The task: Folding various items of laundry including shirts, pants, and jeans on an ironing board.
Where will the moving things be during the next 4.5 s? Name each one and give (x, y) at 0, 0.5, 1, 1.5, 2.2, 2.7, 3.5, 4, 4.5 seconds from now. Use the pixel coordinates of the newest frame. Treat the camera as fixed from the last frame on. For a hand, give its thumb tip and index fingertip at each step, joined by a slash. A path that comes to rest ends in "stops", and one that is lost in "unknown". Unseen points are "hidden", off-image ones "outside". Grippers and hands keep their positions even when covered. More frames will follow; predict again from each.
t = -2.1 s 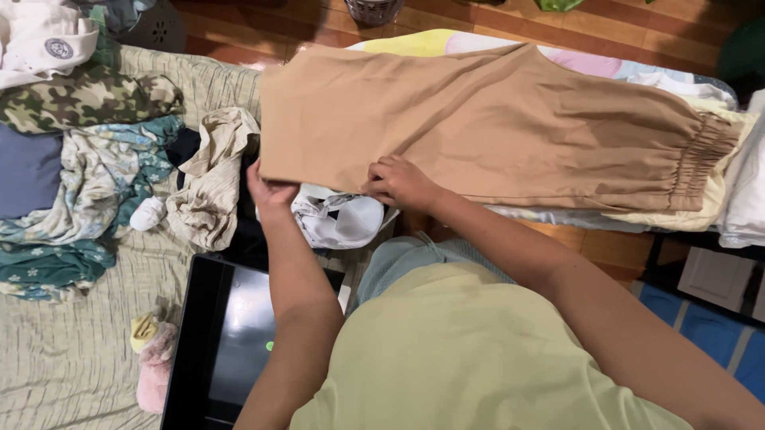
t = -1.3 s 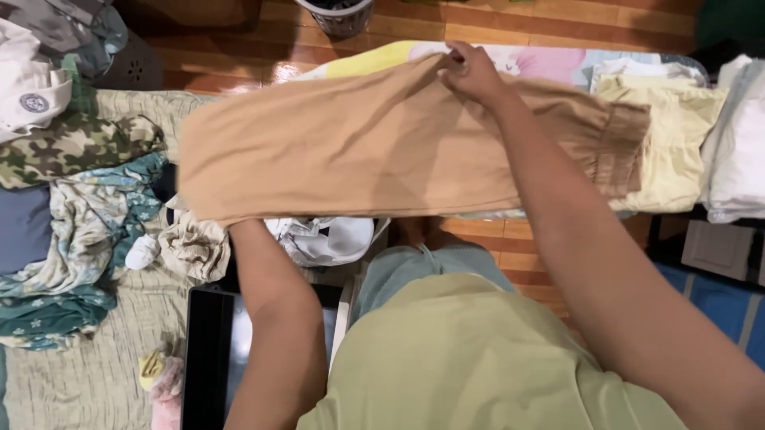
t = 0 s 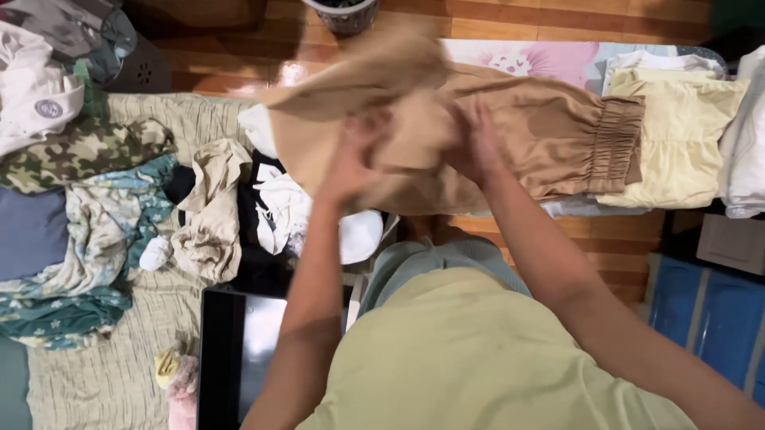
tan pants: (442, 129) (440, 146) (430, 138) (369, 140) (330, 164) (317, 167) (308, 153) (328, 147) (342, 154)
left hand: (397, 159)/(394, 133) (287, 114)/(284, 105) (242, 176)/(267, 147) (125, 238)/(131, 210) (101, 257)/(104, 228) (107, 260)/(107, 228) (80, 242)/(76, 209) (77, 237)/(65, 207) (230, 167)/(221, 143)
right hand: (484, 99)/(443, 103) (439, 136)/(443, 148) (254, 165)/(239, 139) (209, 72)/(203, 82) (135, 148)/(127, 159) (82, 174)/(66, 178) (284, 235)/(275, 226) (294, 223)/(273, 213) (365, 162)/(343, 150)

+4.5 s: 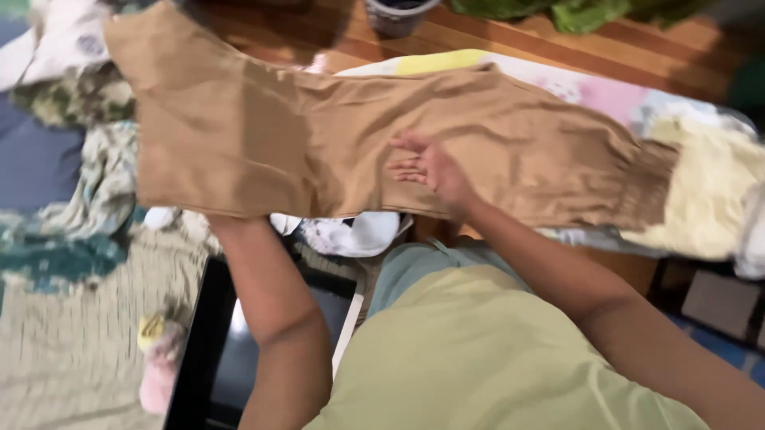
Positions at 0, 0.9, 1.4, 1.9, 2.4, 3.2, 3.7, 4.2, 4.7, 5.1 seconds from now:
tan pants: (388, 143) (513, 161) (479, 139) (499, 141) (494, 145) (486, 147) (497, 150) (493, 155) (508, 157) (492, 155)
left hand: (277, 134)/(276, 107) (410, 141)/(382, 127) (384, 98)/(362, 70) (400, 166)/(402, 160) (400, 175)/(395, 155) (462, 206)/(469, 169) (489, 216)/(498, 203) (518, 244)/(543, 237) (509, 209)/(512, 204) (495, 231)/(507, 219)
right hand: (426, 147)/(403, 134) (619, 182)/(615, 171) (574, 168)/(579, 161) (584, 202)/(590, 205) (582, 217)/(594, 215) (579, 175)/(601, 155) (603, 195)/(632, 176) (604, 231)/(596, 223) (592, 232)/(598, 225) (593, 185)/(616, 179)

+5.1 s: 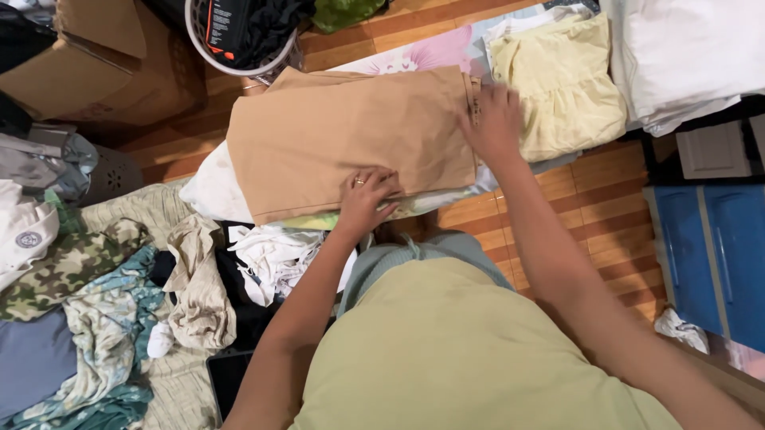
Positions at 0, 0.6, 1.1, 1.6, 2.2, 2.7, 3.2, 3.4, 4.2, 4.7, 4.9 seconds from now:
tan pants: (353, 141) (353, 138) (345, 144) (377, 135) (396, 121) (397, 127) outside outside outside (747, 14) (747, 14)
left hand: (396, 205)/(398, 189) (357, 175)/(345, 167) (245, 183)/(244, 168) (363, 153)/(344, 118) (380, 165)/(367, 129) (353, 142)/(343, 130) (611, 9)/outside (663, 25)/outside (693, 46)/outside (529, 99)/(527, 93) (386, 175)/(385, 175)
right hand: (458, 119)/(474, 103) (464, 93)/(491, 69) (448, 119)/(460, 104) (405, 126)/(377, 139) (454, 136)/(447, 130) (442, 132)/(451, 125) outside outside (705, 26)/outside (566, 47)/(565, 34) (410, 171)/(401, 170)

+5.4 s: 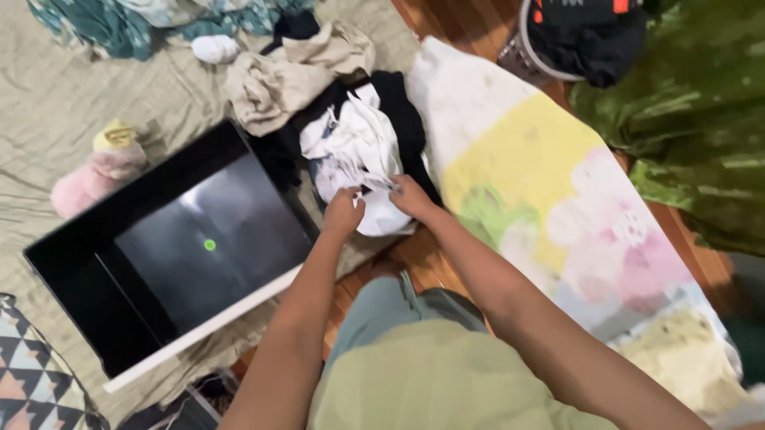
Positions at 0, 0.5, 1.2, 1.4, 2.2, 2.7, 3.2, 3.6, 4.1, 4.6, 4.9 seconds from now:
black pants: (400, 119) (400, 119) (384, 117) (359, 113) (626, 202) (662, 284) (627, 265) (622, 215) (498, 139) (507, 134) (599, 233)
small white garment with strings: (359, 134) (366, 120) (320, 138) stops
pale lavender bra: (373, 203) (367, 185) (347, 177) (349, 177) (361, 180) (368, 182) stops
left hand: (361, 198)/(360, 188) (355, 187)/(357, 180) (355, 181)/(351, 167) (325, 155)/(318, 149) (489, 196)/(485, 136) (610, 370)/(640, 372) (638, 328)/(636, 278) (529, 42)/(543, 34) outside outside (595, 222)/(602, 195)
right hand: (390, 193)/(391, 176) (374, 168)/(372, 159) (361, 127)/(378, 132) (353, 132)/(363, 126) (727, 250)/(737, 211) outside/(762, 345) (669, 371)/(747, 385) outside (634, 338)/(650, 335) (507, 245)/(504, 227) (591, 245)/(547, 222)

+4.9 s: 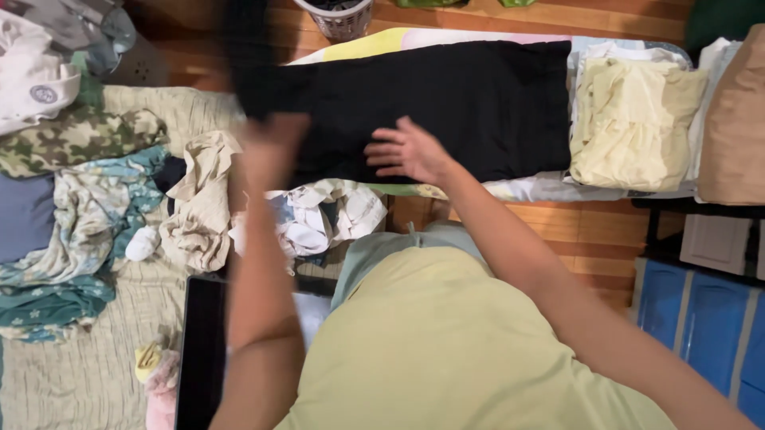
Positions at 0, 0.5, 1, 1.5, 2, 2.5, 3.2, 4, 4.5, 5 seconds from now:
black pants: (394, 107) (426, 109) (417, 108) (399, 120) (458, 119) (464, 116) outside outside outside outside
left hand: (321, 140)/(311, 119) (378, 150)/(360, 115) (354, 134)/(331, 105) (312, 122)/(285, 89) (468, 130)/(456, 92) (438, 114)/(409, 83) outside outside (621, 127)/(634, 114) (342, 230)/(337, 222)
right hand: (403, 118)/(374, 134) (472, 109)/(482, 103) (522, 101)/(541, 92) (448, 133)/(449, 110) (507, 118)/(498, 116) (525, 116)/(542, 108) outside outside outside (373, 222)/(361, 218)

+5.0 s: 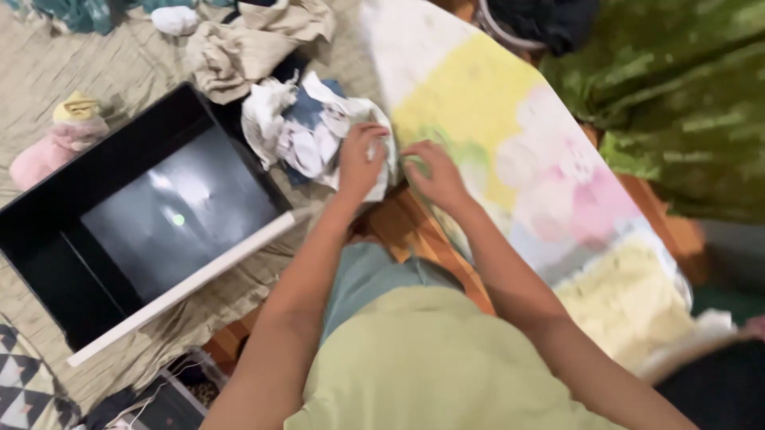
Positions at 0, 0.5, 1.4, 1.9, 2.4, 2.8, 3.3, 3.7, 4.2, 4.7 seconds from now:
ripped blue jeans: (307, 117) (307, 117) (306, 108) outside (501, 118) (560, 164) (571, 165) (507, 129) (501, 139) (500, 143)
small white garment with strings: (265, 116) (267, 100) (267, 122) stops
white garment with long straps: (359, 125) (359, 125) (359, 125) (348, 97) (488, 186) stops
left hand: (381, 145)/(386, 134) (286, 99)/(284, 95) (303, 123)/(295, 109) (248, 49)/(228, 34) (466, 215)/(499, 191) (529, 193)/(546, 172) (491, 98)/(512, 108) (425, 34)/(437, 40) (440, 62)/(411, 50) (435, 69)/(414, 46)
right hand: (413, 166)/(408, 153) (351, 114)/(344, 105) (364, 162)/(358, 157) (342, 134)/(339, 127) (537, 166)/(517, 149) (591, 245)/(593, 235) (575, 170)/(589, 174) (486, 167)/(493, 153) (538, 180)/(557, 188) (547, 209)/(558, 216)

